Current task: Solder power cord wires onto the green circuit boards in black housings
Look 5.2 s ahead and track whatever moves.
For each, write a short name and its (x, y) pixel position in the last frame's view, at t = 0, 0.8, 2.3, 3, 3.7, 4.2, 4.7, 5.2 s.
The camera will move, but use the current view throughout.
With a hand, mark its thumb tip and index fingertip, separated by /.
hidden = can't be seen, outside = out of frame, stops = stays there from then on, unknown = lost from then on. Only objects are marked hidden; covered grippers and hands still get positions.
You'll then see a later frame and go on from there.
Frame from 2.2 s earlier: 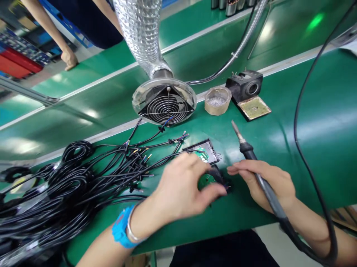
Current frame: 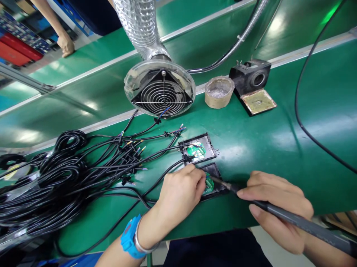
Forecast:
soldering iron: (273, 210) (269, 223) (284, 227) (273, 228) (274, 240) (340, 153) (319, 89) (285, 81)
black power cord: (139, 198) (140, 198) (139, 193) (141, 193) (140, 194) (135, 196) (133, 198) (162, 208)
left hand: (201, 177)/(202, 179) (201, 177)/(203, 180) (199, 177)/(208, 178) (201, 178)/(208, 178) (202, 178)/(207, 178) (201, 178)/(205, 179) (202, 178)/(206, 178) (169, 208)/(170, 186)
right hand: (254, 203)/(241, 198) (261, 214)/(245, 212) (261, 214)/(245, 203) (257, 214)/(241, 208) (261, 224)/(245, 220) (272, 136)/(272, 120) (292, 83)/(293, 76) (258, 83)/(262, 79)

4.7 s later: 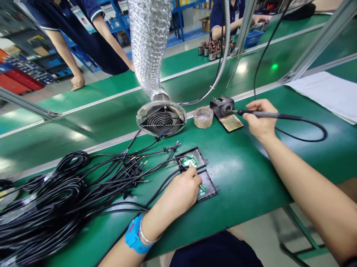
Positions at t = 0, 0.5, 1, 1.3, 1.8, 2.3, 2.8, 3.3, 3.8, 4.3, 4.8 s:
soldering iron: (261, 114) (243, 110) (240, 115) stops
black housing with green circuit board: (201, 188) (201, 188) (190, 200) (196, 189) (203, 179) (188, 193) (186, 193) (184, 192) (185, 194) (184, 194) (185, 202)
black housing with green circuit board: (190, 161) (190, 161) (190, 161) (190, 161) (190, 161) (190, 161) (190, 161) (190, 161) (190, 161) (190, 161) (170, 177)
black power cord: (137, 205) (163, 210) (118, 218) (200, 203) (208, 208) (201, 229) (197, 226) (199, 228) (202, 230) stops
black power cord: hidden hidden hidden hidden hidden hidden hidden hidden (157, 159) (141, 151) (159, 150)
left hand: (196, 183)/(200, 185) (170, 210)/(170, 190) (180, 202)/(181, 197) (201, 223)/(184, 183) (205, 200)/(199, 164) (185, 206)/(187, 181) (181, 207)/(192, 188) (180, 207)/(190, 191) (191, 208)/(192, 186) (171, 185)/(174, 183) (164, 190)/(165, 189)
right hand: (246, 111)/(246, 107) (228, 111)/(230, 108) (187, 202)/(180, 199) (212, 193)/(210, 195) (212, 183)/(215, 171) (201, 191)/(198, 192) (205, 196)/(198, 187) (202, 192)/(198, 190) (186, 178)/(187, 182) (150, 152)/(152, 152) (180, 151)/(183, 154)

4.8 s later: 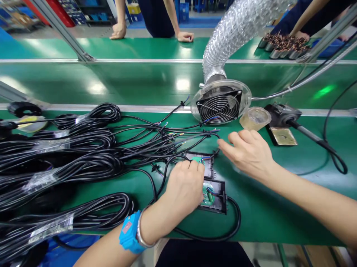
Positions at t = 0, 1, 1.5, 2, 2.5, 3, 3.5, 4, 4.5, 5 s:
black housing with green circuit board: (200, 165) (195, 163) (196, 163) (196, 161) (200, 161) (197, 165) (199, 163) (202, 163) (207, 161) (206, 159)
black power cord: (201, 135) (197, 144) (197, 151) (198, 141) (200, 142) (201, 132) (203, 141) (205, 142) (210, 144) (209, 145)
left hand: (199, 178)/(199, 177) (195, 180)/(202, 160) (195, 180)/(205, 162) (202, 185)/(210, 163) (205, 182)/(208, 155) (183, 168)/(183, 167) (183, 165)/(186, 165) (195, 172)/(192, 164) (196, 170)/(188, 168) (189, 168)/(186, 167)
right hand: (229, 145)/(228, 149) (214, 157)/(216, 162) (214, 165)/(217, 169) (215, 160)/(210, 162) (215, 157)/(210, 160) (195, 169)/(191, 163) (195, 165)/(193, 164) (193, 167)/(195, 168) stops

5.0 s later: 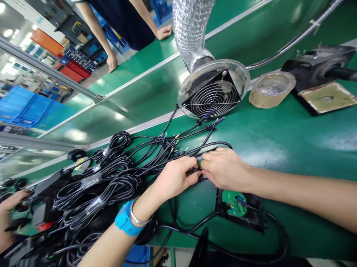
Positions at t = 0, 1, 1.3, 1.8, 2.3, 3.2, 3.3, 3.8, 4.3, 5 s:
black power cord: (216, 143) (213, 147) (214, 147) (217, 148) (218, 149) (218, 152) (218, 154) (217, 147) (219, 149) (217, 143)
left hand: (199, 174)/(196, 174) (201, 176)/(198, 157) (198, 174)/(199, 159) (204, 177)/(197, 171) (197, 175)/(193, 174) (186, 166)/(190, 171) (189, 167)/(192, 171) (189, 168)/(194, 166) (198, 173)/(196, 175) (197, 173)/(199, 171)
right hand: (203, 171)/(208, 171) (202, 170)/(200, 169) (202, 170)/(200, 169) (202, 171)/(205, 170) (202, 169)/(207, 173) (204, 168)/(204, 170) (205, 168)/(203, 169) (204, 172)/(200, 162) (211, 177)/(208, 168) (206, 180)/(201, 163)

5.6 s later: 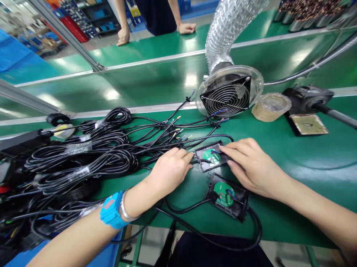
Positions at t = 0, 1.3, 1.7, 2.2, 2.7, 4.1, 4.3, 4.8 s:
black housing with green circuit board: (228, 197) (225, 180) (224, 180) (225, 180) (224, 179) (224, 180) (226, 184) (228, 184)
black housing with green circuit board: (212, 156) (208, 150) stops
black power cord: (243, 248) (230, 226) (228, 225) (225, 224) (224, 224) (225, 227) (228, 220) (225, 216)
black power cord: (215, 136) (212, 124) stops
left hand: (192, 165)/(194, 159) (214, 189)/(214, 182) (211, 187)/(213, 183) (218, 188)/(210, 187) (208, 182)/(208, 182) (200, 175)/(205, 177) (207, 181)/(209, 182) (209, 184)/(204, 188)
right hand: (229, 164)/(218, 153) (218, 183)/(220, 188) (216, 184)/(217, 184) (217, 183)/(216, 183) (216, 181)/(216, 184) (216, 184)/(217, 175) (221, 189)/(222, 180) (223, 186)/(223, 188)

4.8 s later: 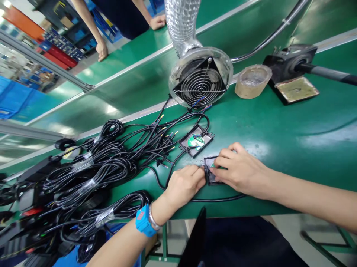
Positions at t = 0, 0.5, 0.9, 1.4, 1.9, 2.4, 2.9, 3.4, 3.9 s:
black housing with green circuit board: (220, 170) (223, 170) (224, 177) (225, 175) (223, 175) (222, 179) (222, 179) (222, 179) (217, 175)
black housing with green circuit board: (196, 141) (196, 141) (196, 141) (196, 141) (196, 141) (194, 143) (195, 143) (191, 146) (195, 142)
black power cord: (220, 200) (210, 204) (229, 217) (240, 212) (228, 218) (238, 218) (238, 218) (238, 218) (224, 217)
black power cord: (196, 114) (196, 114) (196, 114) (196, 114) (196, 114) (196, 114) (189, 117) stops
left hand: (202, 173)/(199, 178) (202, 174)/(203, 173) (210, 192)/(219, 175) (227, 191)/(228, 170) (210, 180)/(212, 163) (195, 160)/(194, 146) (176, 158)/(177, 144) (184, 151)/(185, 153) (202, 172)/(205, 167)
right hand: (214, 173)/(217, 174) (207, 189)/(208, 166) (248, 180)/(241, 173) (249, 181)/(241, 173) (226, 187)/(224, 170) (203, 146)/(196, 138) (199, 142)/(196, 138) (192, 157)/(193, 153) (214, 180)/(211, 167)

